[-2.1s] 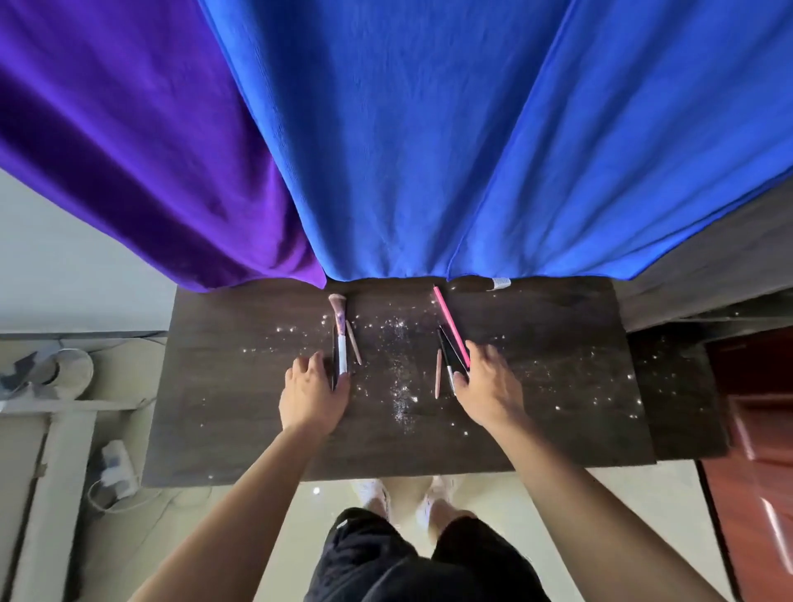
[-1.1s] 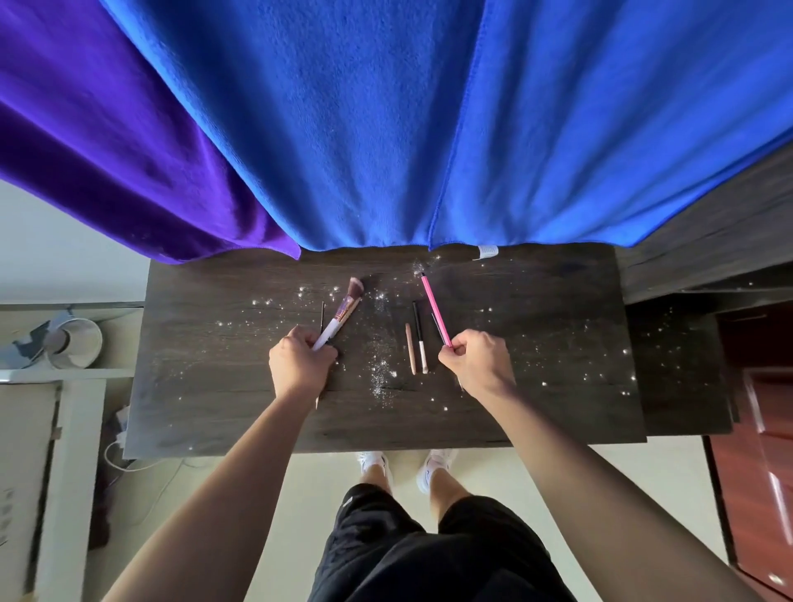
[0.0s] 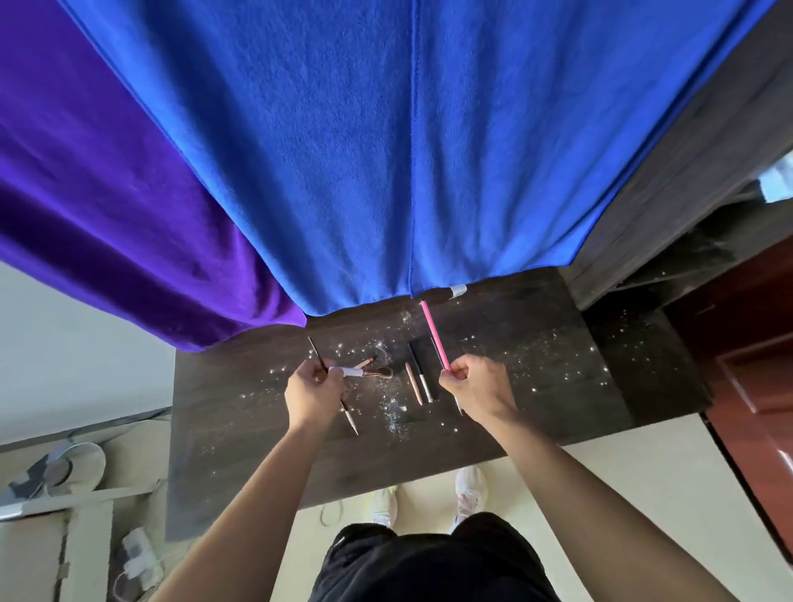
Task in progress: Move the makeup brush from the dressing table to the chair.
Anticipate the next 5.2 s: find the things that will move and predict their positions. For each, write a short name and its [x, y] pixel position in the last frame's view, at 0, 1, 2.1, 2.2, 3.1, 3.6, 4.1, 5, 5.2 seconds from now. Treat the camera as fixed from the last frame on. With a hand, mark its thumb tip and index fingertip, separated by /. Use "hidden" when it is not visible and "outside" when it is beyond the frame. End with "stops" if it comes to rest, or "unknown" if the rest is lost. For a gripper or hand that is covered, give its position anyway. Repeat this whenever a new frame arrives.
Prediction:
white-handled powder brush with thin dark brush: [348, 372] [383, 369] outside outside outside outside outside hidden hidden
pink brush with thin black brush: [437, 340] [479, 396] outside outside outside outside stops
left hand: [333, 372]/[337, 374] [377, 386]/[377, 374] outside outside outside outside outside unknown
right hand: [442, 373]/[447, 379] [468, 431]/[473, 440] outside outside outside outside outside outside outside

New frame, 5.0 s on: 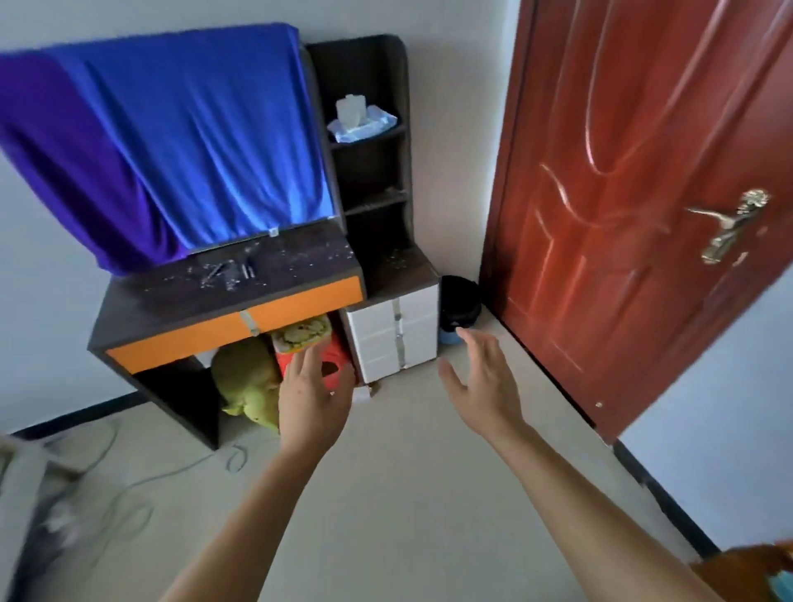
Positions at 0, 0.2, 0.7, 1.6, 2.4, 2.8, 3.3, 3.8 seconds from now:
slim rose-gold brush: [213, 273] [213, 273] [213, 273] [213, 273] [223, 271] [220, 265] [244, 214] [329, 237]
black-and-white brush with tan makeup pencil: [247, 268] [247, 268] [247, 268] [247, 268] [260, 267] [261, 262] [285, 221] [350, 278]
left hand: [346, 368]/[328, 342] [234, 360]/[215, 337] [194, 296]/[183, 282] [205, 264]/[203, 260] [219, 271]/[223, 265] [218, 265]/[221, 260] [242, 220]/[244, 208] [327, 242]/[335, 233]
right hand: [443, 361]/[462, 333] [324, 344]/[343, 318] [263, 279]/[277, 266] [241, 253]/[257, 249] [260, 269]/[266, 271] [256, 266]/[261, 266] [279, 229]/[283, 228] [340, 285]/[341, 282]

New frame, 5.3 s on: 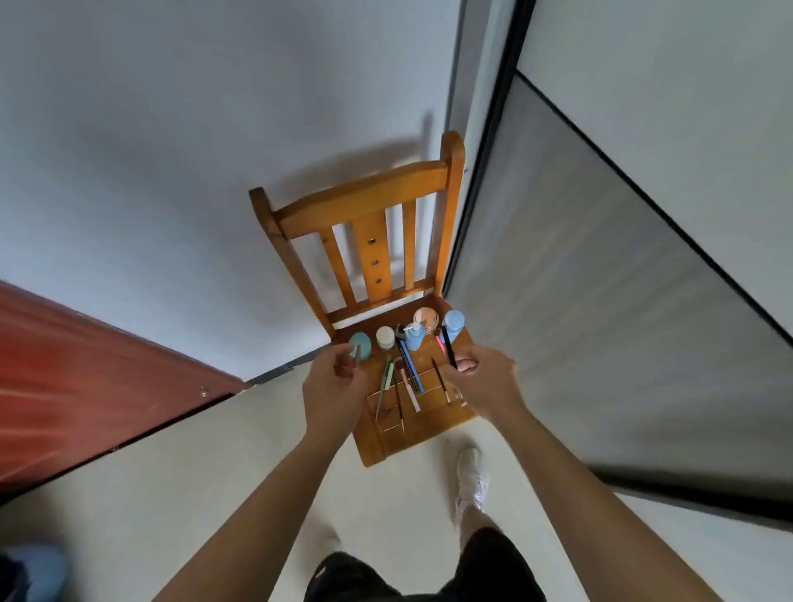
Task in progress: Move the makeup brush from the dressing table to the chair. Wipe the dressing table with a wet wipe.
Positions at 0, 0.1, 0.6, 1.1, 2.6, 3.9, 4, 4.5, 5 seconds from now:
slim rose-gold brush: [357, 357] [371, 356] [376, 385] [374, 385] hidden hidden hidden hidden hidden
black-and-white brush with tan makeup pencil: [450, 350] [451, 343] [438, 366] [427, 367] hidden hidden hidden hidden hidden
left hand: [364, 356]/[356, 348] [382, 344]/[372, 347] [380, 377]/[374, 377] [384, 385]/[366, 373] unknown
right hand: [440, 362]/[449, 363] [442, 354]/[450, 354] [433, 375]/[439, 376] [425, 378]/[431, 366] unknown

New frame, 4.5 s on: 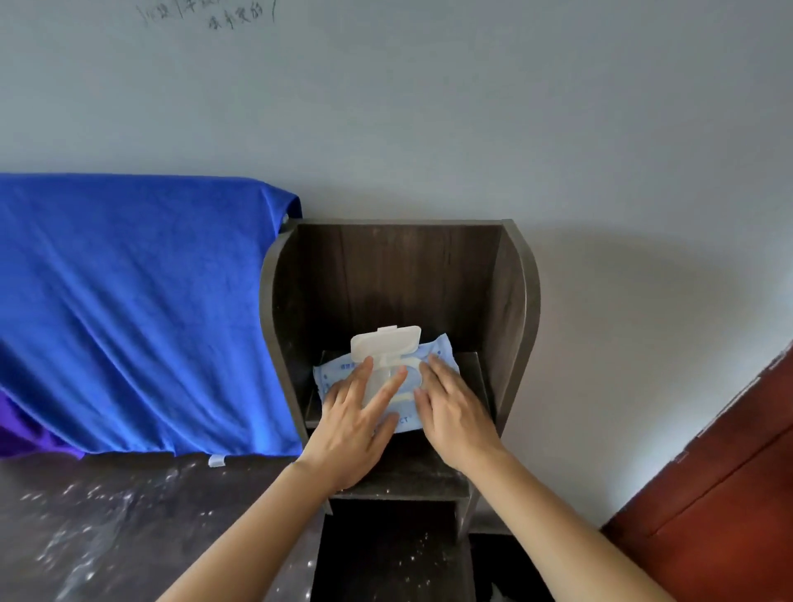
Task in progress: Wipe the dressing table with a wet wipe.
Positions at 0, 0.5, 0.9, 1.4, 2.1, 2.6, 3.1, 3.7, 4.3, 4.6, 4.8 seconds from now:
blue wet wipe pack: [389, 384] [392, 390] [396, 386] [396, 386] [396, 386] [396, 386] [396, 386] [396, 389] [400, 390] [383, 391] [371, 396]
white wet wipe: hidden hidden hidden hidden hidden [397, 371] [396, 373] [401, 363] [425, 345] [435, 373] [430, 399]
left hand: [393, 414]/[399, 366] [375, 407]/[352, 373] [378, 402]/[359, 361] [379, 404]/[360, 359] [380, 399]/[356, 360] [382, 399]/[357, 364] [384, 400]/[357, 364] [385, 399]/[356, 362] [384, 399]/[355, 364] [371, 408]/[351, 375] [348, 446]/[327, 416]
right hand: [417, 390]/[424, 360] [420, 393]/[422, 367] [420, 386]/[410, 370] [403, 379]/[406, 375] [401, 368]/[406, 365] [404, 358]/[408, 362] [394, 373]/[405, 344] [405, 343]/[409, 342] [434, 300]/[426, 293] [434, 298]/[427, 292] [417, 331]/[408, 325]

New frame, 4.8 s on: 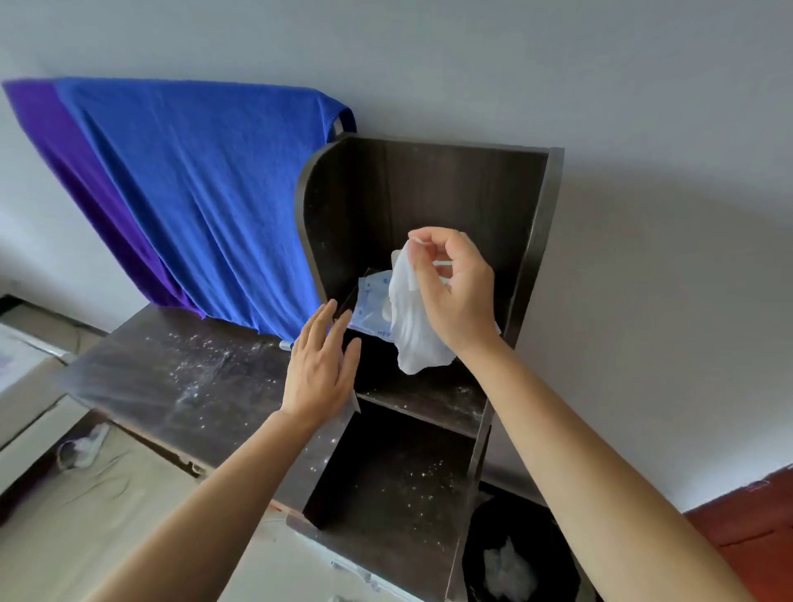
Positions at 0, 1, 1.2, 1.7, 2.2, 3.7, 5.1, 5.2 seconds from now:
white wet wipe: [416, 310] [243, 431] [257, 422] [284, 435] [296, 432] [328, 390] [305, 392] [289, 420]
left hand: [355, 342]/[347, 317] [205, 385]/[208, 357] [218, 391]/[222, 364] [248, 392]/[259, 371] [243, 412]/[255, 392] stops
right hand: [417, 246]/[409, 238] [254, 380]/[250, 374] [265, 380]/[259, 375] [320, 432]/[337, 426] [277, 427]/[311, 416] [312, 384]/[344, 374] [273, 398]/[300, 381] [253, 434]/[279, 408]

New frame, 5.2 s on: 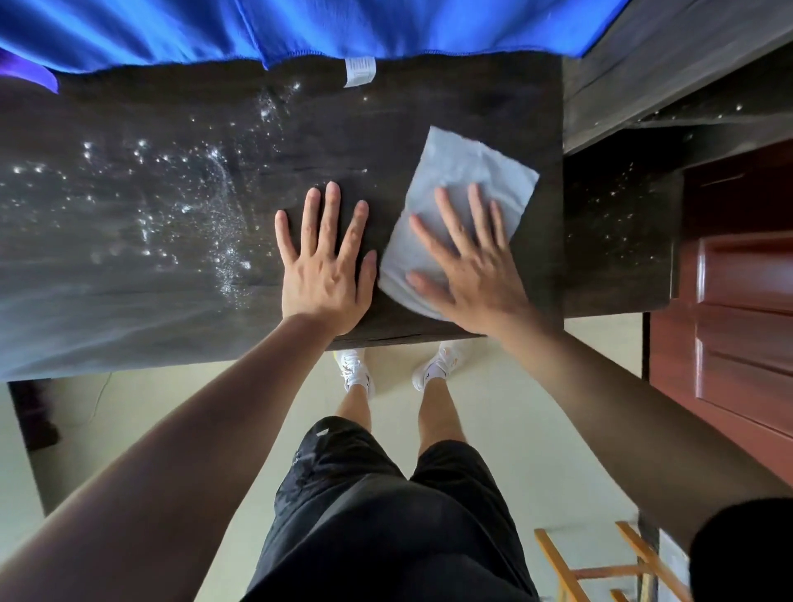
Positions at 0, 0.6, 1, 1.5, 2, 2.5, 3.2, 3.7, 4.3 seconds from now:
white wet wipe: [457, 223] [469, 260] [323, 200] [334, 240] [248, 158] [286, 129] [280, 134] [300, 259] [231, 126]
left hand: [367, 252]/[357, 203] [369, 255]/[355, 205] [229, 282]/[177, 229] [226, 279]/[182, 231] [219, 279]/[176, 229] [217, 279]/[173, 228] [211, 278]/[163, 230] [137, 311]/[77, 283] [110, 299]/[49, 275]
right hand: [413, 272]/[421, 212] [417, 296]/[444, 240] [282, 248]/[290, 185] [293, 288]/[305, 228] [219, 212]/[214, 150] [237, 156]/[255, 91] [232, 166]/[248, 100] [278, 322]/[263, 260] [190, 156]/[196, 85]

